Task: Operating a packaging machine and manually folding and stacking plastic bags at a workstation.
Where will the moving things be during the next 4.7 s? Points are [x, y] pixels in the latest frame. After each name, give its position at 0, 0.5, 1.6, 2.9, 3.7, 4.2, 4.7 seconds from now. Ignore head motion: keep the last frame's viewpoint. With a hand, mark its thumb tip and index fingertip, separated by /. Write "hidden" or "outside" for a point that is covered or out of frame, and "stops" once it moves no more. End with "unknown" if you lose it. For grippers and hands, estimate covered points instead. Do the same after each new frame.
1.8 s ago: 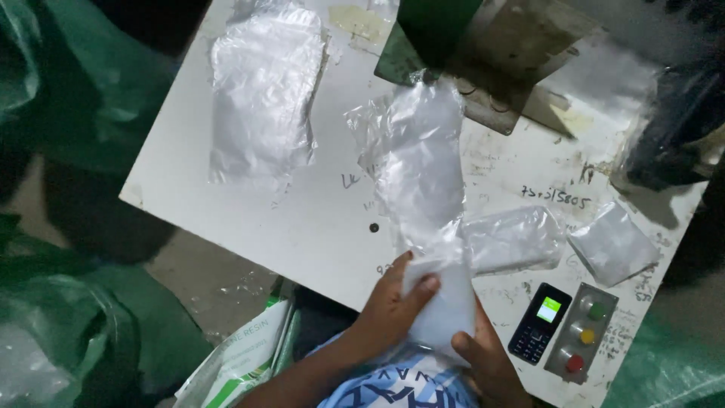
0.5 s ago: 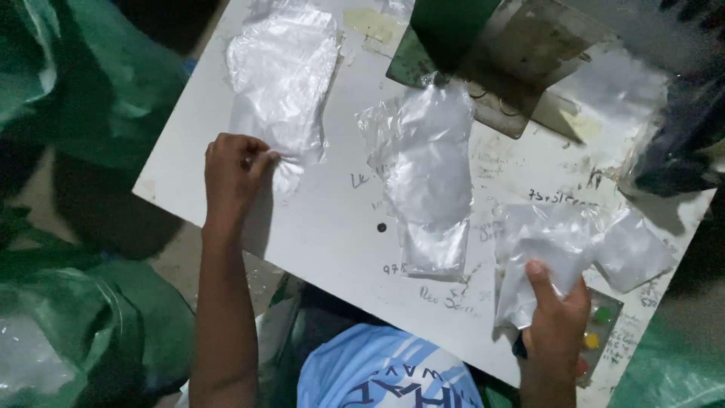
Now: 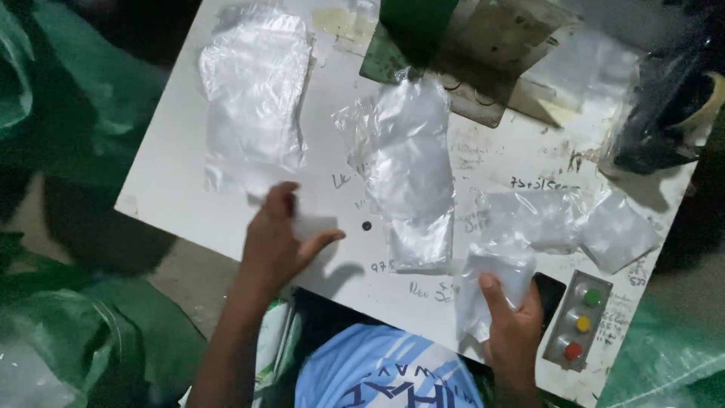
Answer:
folded bundle of clear plastic bags: [496, 289] [467, 293] [415, 310] [487, 282] [505, 264] stops
bundle of clear plastic bags: [410, 150] [410, 150] [410, 150] [410, 150] [452, 350] [419, 360] [430, 310]
single clear plastic sleeve: [297, 221] [358, 250] [375, 255] [469, 280] [486, 277] stops
left hand: [318, 227]/[288, 192] [309, 210]/[325, 234] [392, 266]/[385, 264] [452, 228]/[448, 222] [411, 323]/[421, 309] [413, 341]/[390, 359] [416, 305]/[401, 260]
right hand: [486, 274]/[502, 261] [455, 281]/[466, 263] [410, 292]/[410, 264] [512, 294]/[507, 287] [478, 329]/[471, 280] [439, 343]/[416, 334] [438, 315]/[431, 303]

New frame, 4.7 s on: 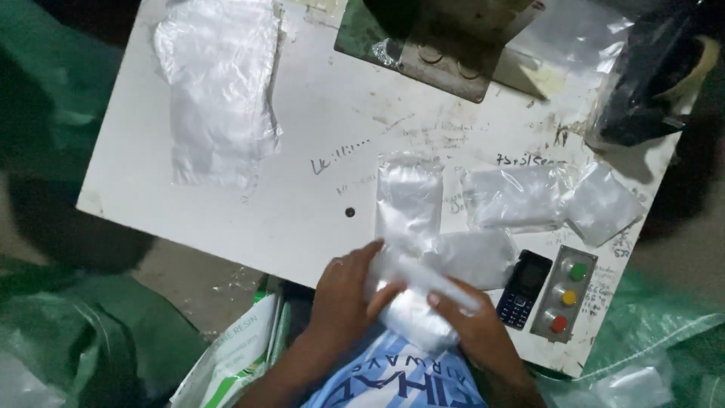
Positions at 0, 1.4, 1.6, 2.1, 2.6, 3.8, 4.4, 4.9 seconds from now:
bundle of clear plastic bags: [417, 300] [391, 266] [430, 247] [451, 268] [436, 282] [407, 276] [412, 283] [413, 300]
single clear plastic sleeve: hidden [264, 153] [291, 170] stops
single clear plastic sleeve: hidden hidden hidden [254, 150] [348, 237] [396, 267] [412, 284] hidden
left hand: [402, 297]/[385, 252] [289, 198]/[291, 183] [301, 200]/[307, 197] [287, 170]/[288, 187] [345, 219]/[346, 216] [459, 311]/[451, 308] [405, 260]/[415, 239] [412, 280]/[410, 269]
right hand: [425, 306]/[419, 293] [401, 264]/[396, 251] [429, 249]/[433, 228] [444, 274]/[457, 244] [433, 281]/[435, 259] [425, 295]/[413, 298] [429, 272]/[427, 249] [426, 292]/[434, 255]

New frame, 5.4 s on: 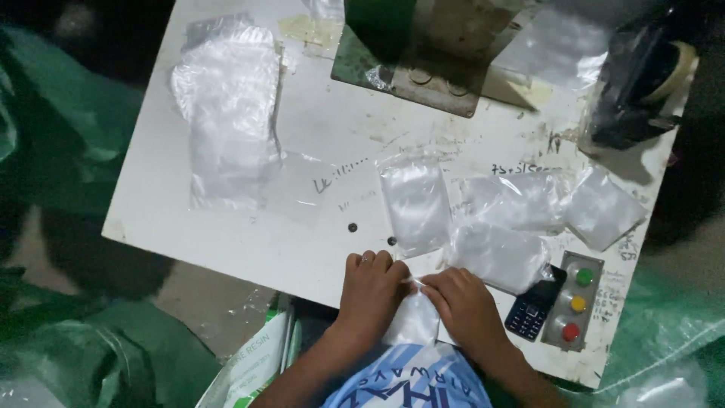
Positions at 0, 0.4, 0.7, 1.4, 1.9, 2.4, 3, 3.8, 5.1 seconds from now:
bundle of clear plastic bags: [413, 314] [417, 286] [423, 282] [438, 288] [463, 306] [471, 302] [471, 302] [471, 302] hidden
packet of folded clear plastic bags: [415, 205] [415, 205] [415, 205] [415, 205] [422, 194] [375, 259] [387, 312] [387, 264] [466, 299]
left hand: [411, 284]/[400, 276] [408, 298]/[403, 297] [416, 304]/[411, 304] [439, 301]/[443, 303] [423, 181]/[406, 157] [368, 249]/[369, 237] [382, 278]/[369, 271] [391, 293]/[385, 296] [446, 240]/[446, 239]
right hand: [423, 291]/[425, 283] [619, 165]/[636, 164] [677, 93]/[666, 100] [456, 290]/[462, 313] [486, 288]/[499, 271] [380, 310]/[379, 275] [397, 283]/[404, 280] [661, 130]/[658, 148] [494, 282]/[515, 280]

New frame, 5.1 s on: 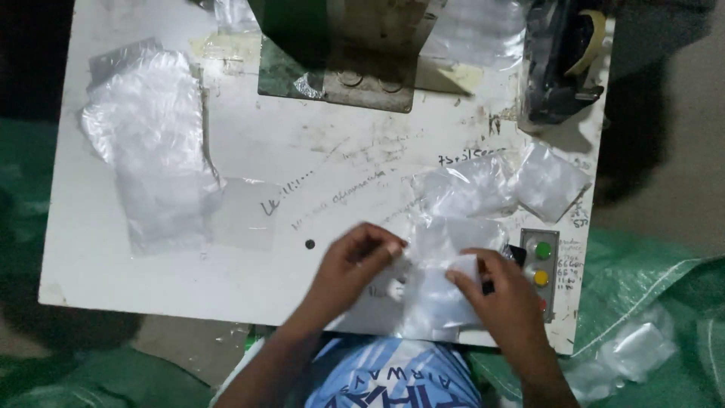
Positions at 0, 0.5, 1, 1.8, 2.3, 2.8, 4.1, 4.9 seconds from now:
packet of folded clear plastic bags: [439, 289] [441, 273] stops
bundle of clear plastic bags: [476, 28] [465, 21] [471, 11] [441, 205] [379, 209] [377, 283] [373, 351] [381, 284]
bundle of clear plastic bags: hidden outside [240, 44] [283, 222] stops
left hand: [394, 246]/[396, 244] outside unknown
right hand: [455, 274]/[475, 268] outside/[476, 7] [478, 28]/outside [440, 184]/[467, 119] [451, 306]/[460, 247] [504, 208]/[508, 188] [399, 345]/[389, 321] [399, 307]/[396, 292]

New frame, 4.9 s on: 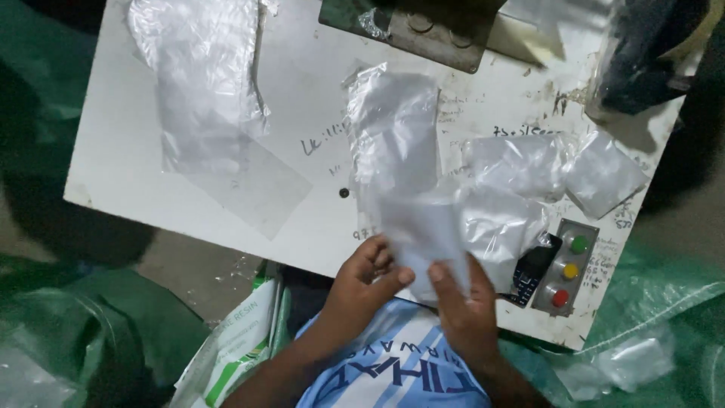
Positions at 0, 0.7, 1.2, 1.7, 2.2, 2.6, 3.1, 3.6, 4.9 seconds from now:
bundle of clear plastic bags: [425, 244] [442, 256] [445, 257] [416, 246] [408, 274] [435, 245] [473, 263] [493, 248] [493, 248]
bundle of clear plastic bags: [394, 142] [394, 142] [394, 142] [394, 142] [394, 142] [394, 142] [414, 150] [415, 309] [398, 272]
single clear plastic sleeve: [255, 187] [252, 179] [275, 204] [370, 250] [378, 240] [430, 240] [462, 261] [467, 250] hidden
left hand: [407, 271]/[394, 238] [280, 209]/[275, 213] [300, 212]/[289, 230] [355, 214]/[358, 238] [411, 253]/[400, 252] [449, 270]/[448, 265] [394, 146]/[372, 151] [366, 343]/[393, 336] [384, 255]/[396, 231]
right hand: [441, 269]/[436, 256] [426, 261]/[436, 242] [426, 260]/[442, 237] [404, 253]/[418, 234] [410, 261]/[415, 227] [454, 276]/[445, 277] [523, 260]/[541, 246] [435, 332]/[427, 285] [430, 255]/[420, 237]

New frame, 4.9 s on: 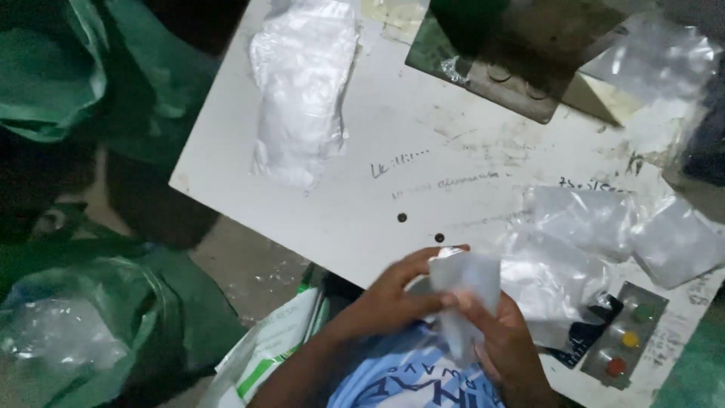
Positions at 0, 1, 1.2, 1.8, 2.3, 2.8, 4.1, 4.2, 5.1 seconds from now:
bundle of clear plastic bags: [464, 295] [471, 292] [441, 287] [447, 301] [449, 250] [431, 261] [442, 258] [442, 261] [490, 294]
single clear plastic sleeve: hidden [354, 202] [413, 272] [420, 255] [448, 250] [431, 261] [438, 256] [439, 259] [488, 294]
left hand: [438, 281]/[450, 261] [374, 224]/[366, 222] [406, 255]/[403, 263] [458, 275]/[448, 272] [437, 266]/[447, 240] [427, 254]/[428, 231] [423, 282]/[424, 275] [428, 286]/[428, 278] [470, 308]/[472, 300]
right hand: [480, 290]/[469, 272] [464, 283]/[466, 265] [440, 281]/[438, 274] [454, 281]/[465, 252] [467, 260]/[465, 253] [421, 305]/[425, 277] outside outside [495, 297]/[494, 307]

